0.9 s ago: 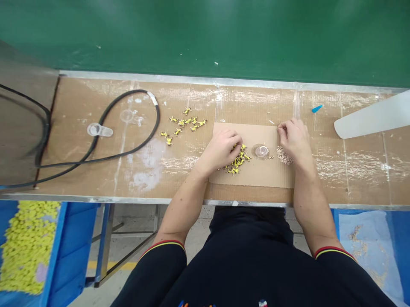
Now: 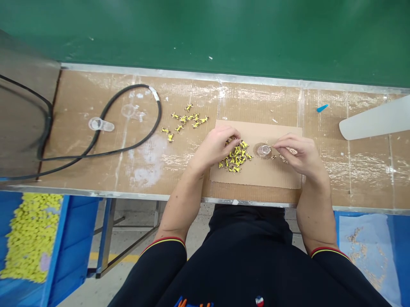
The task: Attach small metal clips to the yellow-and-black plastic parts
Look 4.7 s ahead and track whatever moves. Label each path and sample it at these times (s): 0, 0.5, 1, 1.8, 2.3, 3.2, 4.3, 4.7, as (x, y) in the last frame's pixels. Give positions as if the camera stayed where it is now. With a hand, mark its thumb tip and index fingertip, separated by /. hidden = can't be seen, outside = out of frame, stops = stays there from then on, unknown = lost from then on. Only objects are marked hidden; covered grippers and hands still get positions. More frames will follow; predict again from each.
yellow-and-black plastic part: (240, 141) (239, 141) (241, 139) (251, 150) (251, 146) (251, 138) (259, 149) (261, 151)
left hand: (237, 141)/(238, 143) (237, 143)/(238, 145) (238, 138)/(243, 143) (265, 151)/(261, 153) (248, 133)/(246, 135) (255, 141)/(248, 132) (265, 157)/(264, 146) (264, 157)/(264, 148)
right hand: (278, 147)/(271, 150) (278, 146)/(274, 151) (276, 150)/(273, 153) (268, 155)/(268, 158) (273, 152)/(269, 155) (272, 152)/(268, 155) (274, 155)/(277, 158) (275, 155)/(276, 159)

